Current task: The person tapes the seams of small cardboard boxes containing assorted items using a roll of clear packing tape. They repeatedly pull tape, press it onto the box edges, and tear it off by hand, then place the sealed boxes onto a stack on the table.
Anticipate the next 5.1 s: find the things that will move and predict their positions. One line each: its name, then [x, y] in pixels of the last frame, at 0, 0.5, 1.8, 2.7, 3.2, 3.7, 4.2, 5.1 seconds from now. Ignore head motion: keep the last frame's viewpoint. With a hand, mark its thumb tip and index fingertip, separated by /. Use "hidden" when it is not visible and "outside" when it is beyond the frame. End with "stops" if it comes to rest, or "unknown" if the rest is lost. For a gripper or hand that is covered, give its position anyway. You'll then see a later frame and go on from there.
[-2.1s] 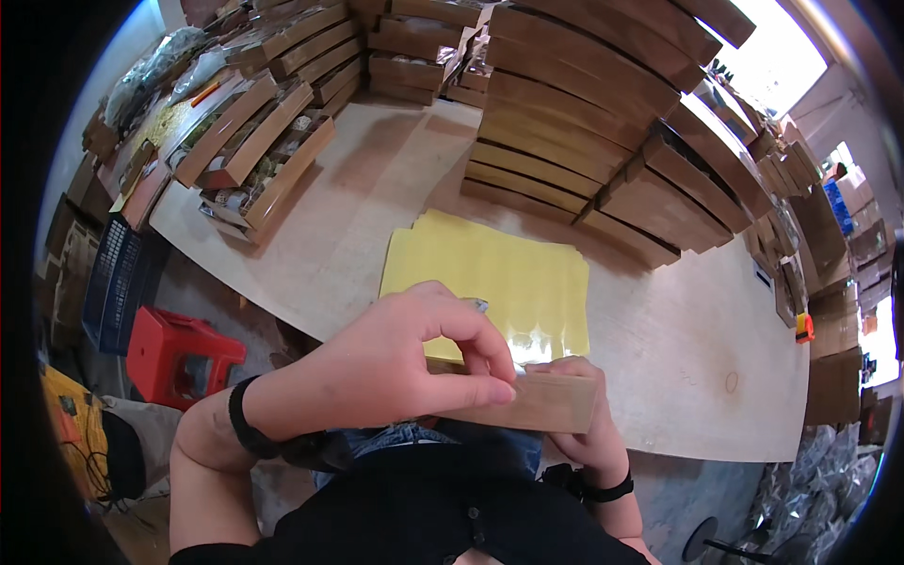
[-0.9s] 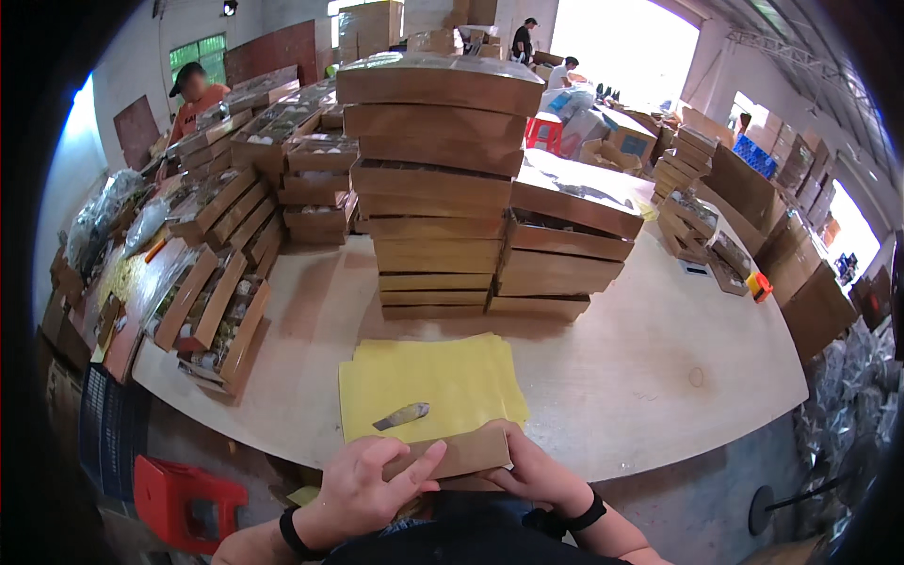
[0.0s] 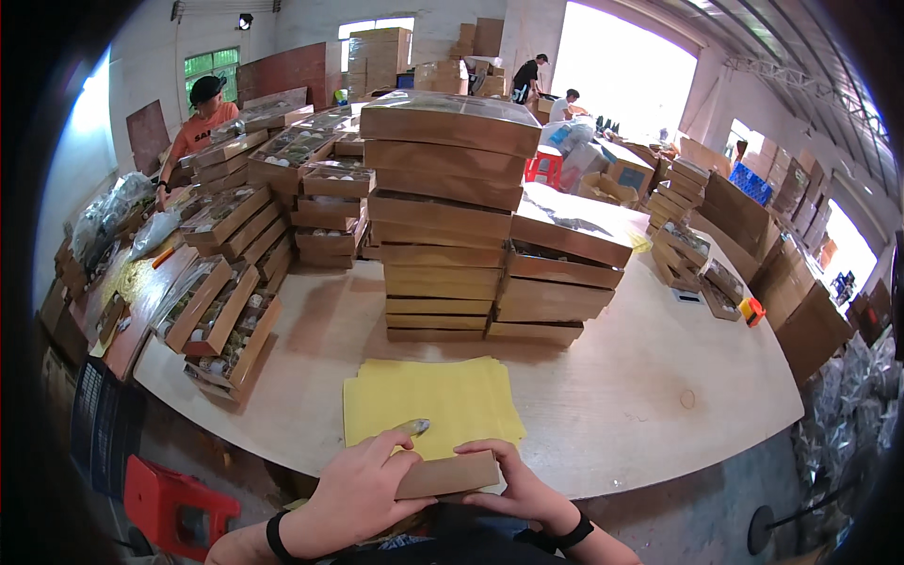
cardboard ornament box with clear lid: [446, 477] [612, 300] [571, 211] [587, 217] stops
cardboard ornament box with clear lid: [189, 301] [189, 301] [175, 308] [192, 347] [424, 479] [448, 520] [436, 514] [423, 506]
small utility knife: [411, 428] [411, 428] [411, 428] [411, 428] [411, 428] [411, 428] [409, 438] [434, 451]
left hand: [429, 503]/[413, 468] [244, 432]/[250, 416] [171, 323]/[150, 352] [194, 401]/[183, 383] [363, 504]/[349, 453] [389, 534]/[412, 508] [379, 535]/[392, 505] [403, 472]/[410, 467]
right hand: [463, 497]/[464, 454] [710, 312]/[716, 281] [649, 226]/[641, 221] [695, 323]/[691, 302] [489, 490]/[490, 447] [525, 514]/[502, 500] [428, 446]/[413, 435] [445, 454]/[434, 446]

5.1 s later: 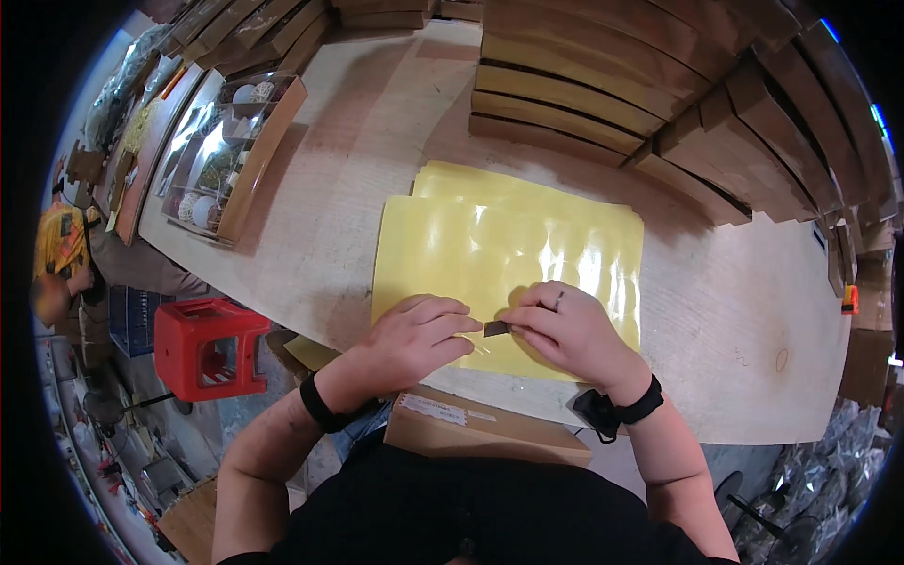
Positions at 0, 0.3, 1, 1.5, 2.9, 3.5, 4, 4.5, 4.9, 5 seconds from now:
small utility knife: [508, 326] [518, 291] [533, 271] hidden [503, 256] [507, 256] [519, 261] [532, 266] stops
left hand: [456, 349]/[468, 343] [455, 336]/[462, 296] [483, 325]/[509, 292] [491, 304]/[537, 278] [486, 276]/[508, 216] [424, 232]/[389, 146] [396, 321]/[210, 164] [428, 452]/[311, 380] [438, 434]/[339, 347] [438, 433]/[343, 341]
right hand: [522, 332]/[512, 319] [534, 301]/[527, 287] [552, 276]/[547, 266] [540, 274]/[537, 265] [527, 262]/[522, 251] [504, 271]/[515, 239] [457, 366]/[455, 290] [544, 381]/[555, 368] [511, 435]/[522, 413] [502, 433]/[515, 410]

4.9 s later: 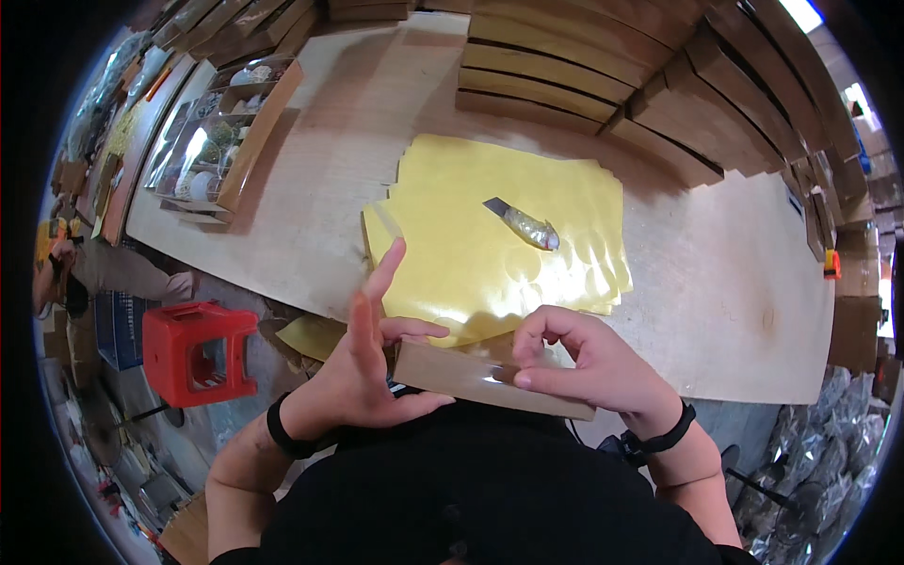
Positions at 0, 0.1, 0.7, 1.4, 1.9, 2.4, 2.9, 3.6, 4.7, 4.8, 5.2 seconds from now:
cardboard ornament box with clear lid: [492, 379] [491, 379] [480, 367] [482, 389] [489, 397] [458, 339] [437, 395] [439, 391] [440, 417] [439, 421] [443, 399]
left hand: [441, 395]/[350, 282] [442, 394]/[354, 276] [450, 389]/[364, 259] [384, 394]/[329, 190] [463, 355]/[439, 227] [397, 433]/[288, 299] [395, 431]/[317, 219] [408, 362]/[394, 268] [418, 392]/[403, 366] [428, 382]/[420, 359] [373, 328]/[396, 302]
right hand: [517, 382]/[525, 361] [507, 384]/[517, 360] [492, 409]/[510, 350] [545, 442]/[567, 372] [547, 443]/[565, 373] [655, 376]/[701, 224] [487, 421]/[499, 357] [478, 433]/[501, 357] [484, 473]/[469, 383] [480, 479]/[460, 394] [506, 450]/[513, 350]

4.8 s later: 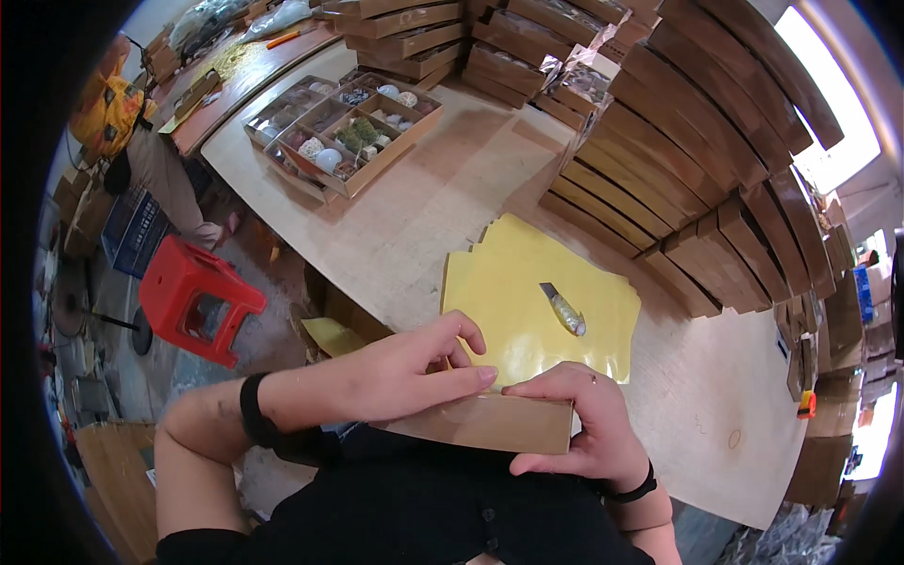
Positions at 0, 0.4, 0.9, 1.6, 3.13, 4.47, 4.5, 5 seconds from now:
cardboard ornament box with clear lid: [480, 421] [507, 391] [684, 371] [800, 211] [823, 227] stops
cardboard ornament box with clear lid: [359, 131] [359, 131] [359, 131] [359, 131] [509, 428] [525, 412] stops
left hand: [483, 387]/[474, 374] [469, 330]/[481, 322] [355, 297]/[379, 292] [297, 123]/[245, 140] [440, 392]/[478, 365] [513, 339]/[544, 317] [513, 338]/[543, 318] [527, 330]/[547, 291]
right hand: [504, 471]/[517, 395] [538, 444]/[565, 372] [819, 351]/[808, 310] [848, 259]/[832, 261] [593, 458]/[580, 429] [580, 329]/[563, 318] [580, 329]/[563, 318] [578, 321]/[562, 305]

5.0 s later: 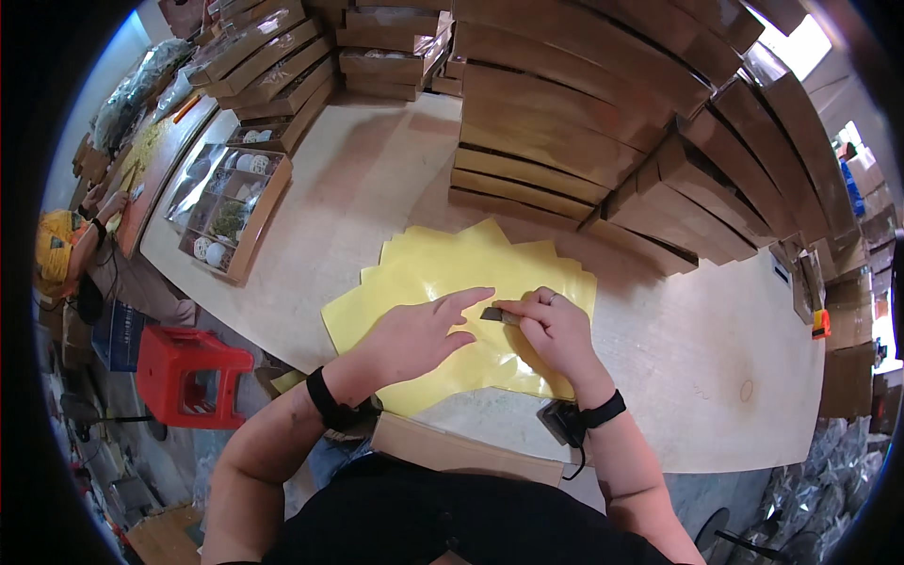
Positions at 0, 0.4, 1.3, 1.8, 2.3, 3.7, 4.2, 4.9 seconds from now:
small utility knife: [506, 316] [511, 330] [499, 321] [495, 307] [483, 308] [466, 284] stops
left hand: [466, 349]/[479, 301] [475, 351]/[488, 317] [457, 334]/[479, 295] [445, 320]/[459, 265] [430, 310]/[457, 267] [426, 291]/[441, 239] [434, 285]/[454, 223] [407, 266]/[428, 223]
right hand: [527, 321]/[504, 307] [530, 328]/[509, 321] [518, 326]/[500, 313] [513, 315]/[495, 297] [498, 315]/[483, 300] [464, 290]/[462, 275] stops

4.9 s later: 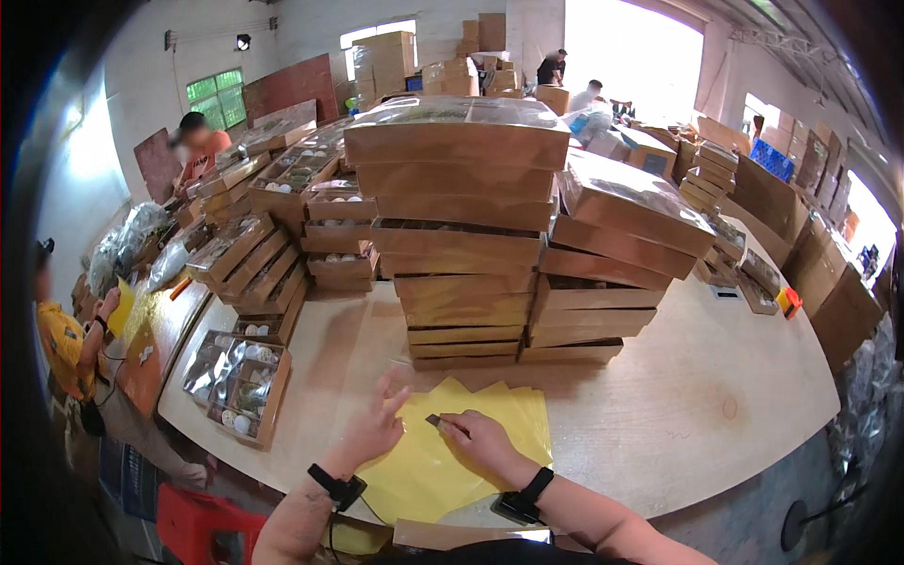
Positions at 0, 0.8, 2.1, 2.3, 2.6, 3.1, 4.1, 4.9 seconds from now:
cardboard ornament box with clear lid: [472, 535] [472, 535] [438, 529] [452, 529] [504, 515] [438, 526] [438, 526] [454, 520]
left hand: [396, 423]/[402, 388] [387, 523]/[286, 445] [391, 539]/[331, 457] [370, 529]/[326, 453] [381, 522]/[348, 452] [337, 524]/[329, 408] [357, 539]/[274, 434] [444, 536]/[378, 460]
right hand: [445, 430]/[444, 420] [438, 471]/[438, 465] [494, 560]/[503, 516] [529, 555]/[536, 508] [548, 524]/[545, 502] [470, 463]/[450, 462] [469, 423]/[477, 418] [462, 512]/[475, 488]

